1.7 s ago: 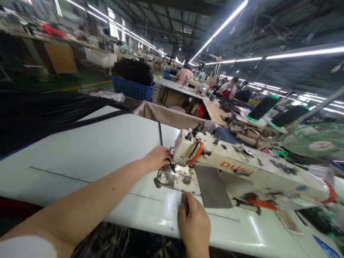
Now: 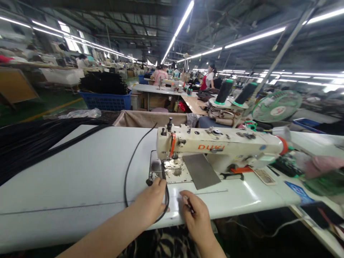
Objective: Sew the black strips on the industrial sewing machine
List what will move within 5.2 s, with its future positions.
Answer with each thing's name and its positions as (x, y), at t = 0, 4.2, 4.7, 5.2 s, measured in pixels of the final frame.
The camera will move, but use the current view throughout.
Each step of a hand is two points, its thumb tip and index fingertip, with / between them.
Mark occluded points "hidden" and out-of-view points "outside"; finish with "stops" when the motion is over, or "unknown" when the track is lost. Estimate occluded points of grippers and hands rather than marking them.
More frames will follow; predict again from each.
long thin black strip: (126, 183) hidden hidden (159, 139)

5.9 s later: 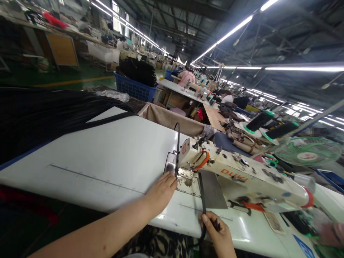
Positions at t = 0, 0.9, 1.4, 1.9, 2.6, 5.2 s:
long thin black strip: (178, 140) (181, 132) (182, 128) (180, 131) (166, 136) hidden
long thin black strip: (204, 208) (190, 207) (175, 195) (175, 189) (177, 185) (177, 169)
small dark thread snips: (216, 224) (194, 233) (179, 216) (178, 209) (182, 202) hidden
left hand: (171, 186)/(177, 182) (170, 168)/(174, 166) (179, 162)/(181, 153) (177, 158)/(180, 153) (173, 149)/(171, 152) outside
right hand: (204, 214)/(202, 221) (188, 224)/(185, 214) (177, 211)/(175, 196) (176, 203)/(175, 192) (180, 200)/(181, 190) (176, 197)/(177, 185)

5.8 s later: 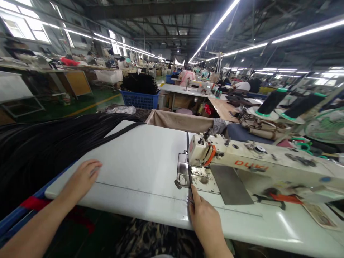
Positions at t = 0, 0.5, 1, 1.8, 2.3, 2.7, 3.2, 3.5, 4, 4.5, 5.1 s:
long thin black strip: (190, 176) (190, 175) (189, 175) (188, 172) (188, 169) (187, 148) (187, 141) (188, 138) (188, 137) (180, 138) (161, 144)
left hand: (98, 169)/(101, 165) (189, 194)/(191, 182) (190, 195)/(192, 182) (191, 195)/(191, 182) (191, 197)/(191, 182) (191, 195)/(191, 180) (188, 185)/(191, 174) (188, 183)/(190, 174) (184, 167)/(189, 164) (189, 163)/(193, 161) (183, 169)/(183, 171)
right hand: (195, 202)/(193, 185) (195, 203)/(193, 188) (192, 203)/(193, 188) (193, 204)/(194, 190) (193, 204)/(194, 190) (205, 200)/(204, 191) (205, 201)/(202, 194) (204, 200)/(202, 194) (205, 201)/(203, 195) stops

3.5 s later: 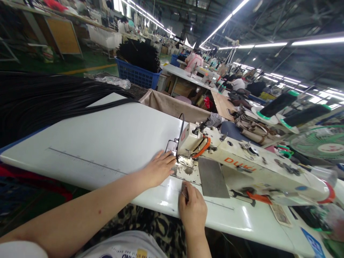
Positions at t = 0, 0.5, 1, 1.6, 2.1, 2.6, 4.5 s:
long thin black strip: (182, 125) (183, 125) (174, 125) (152, 126) (153, 146) (157, 156) (130, 164)
small dark thread snips: (185, 193) (185, 193) (186, 194) (186, 193) (186, 194) (194, 206) hidden
left hand: (173, 170)/(177, 162) (172, 154)/(177, 153) (178, 152)/(183, 150) (171, 157)/(170, 158) (172, 168)/(173, 168) (168, 187)/(175, 173) (167, 185)/(172, 181)
right hand: (185, 189)/(185, 183) (186, 189)/(185, 184) (187, 191)/(185, 185) (187, 191)/(185, 185) (186, 193)/(184, 186) (191, 200)/(188, 192) (218, 253)/(214, 255)

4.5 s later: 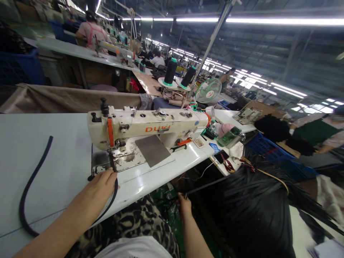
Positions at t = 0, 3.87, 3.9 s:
long thin black strip: (23, 208) (99, 128) (97, 127)
long thin black strip: (207, 186) (138, 180) (137, 180)
left hand: (110, 184)/(116, 176) (112, 177)/(119, 169) (111, 178)/(119, 169)

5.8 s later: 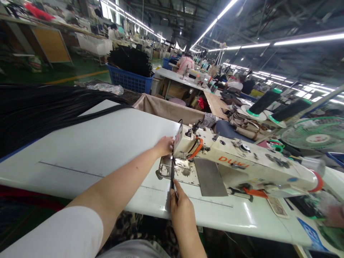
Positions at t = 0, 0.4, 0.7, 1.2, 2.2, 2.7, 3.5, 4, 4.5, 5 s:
long thin black strip: (180, 123) (177, 125) (172, 127) (146, 128) (131, 142) (114, 128) hidden hidden hidden hidden
long thin black strip: (173, 178) (173, 176) (173, 174) (173, 168) (172, 159) (173, 162) (174, 160) (173, 164) (173, 169) (172, 179)
small dark thread snips: (176, 196) (176, 194) (178, 190) (165, 181) (159, 175) hidden hidden hidden hidden hidden
left hand: (174, 149)/(177, 145) (174, 148)/(176, 149) (173, 144)/(171, 144) (155, 144)/(154, 148) (124, 164)/(126, 169) (64, 144)/(70, 139) unknown
right hand: (174, 190)/(174, 180) (174, 188)/(174, 179) (177, 185)/(176, 177) (165, 182)/(162, 182) (150, 174)/(157, 180) (173, 190)/(173, 176) (173, 192)/(174, 177) (174, 194)/(173, 178) (173, 197)/(173, 179) (175, 189)/(181, 178)

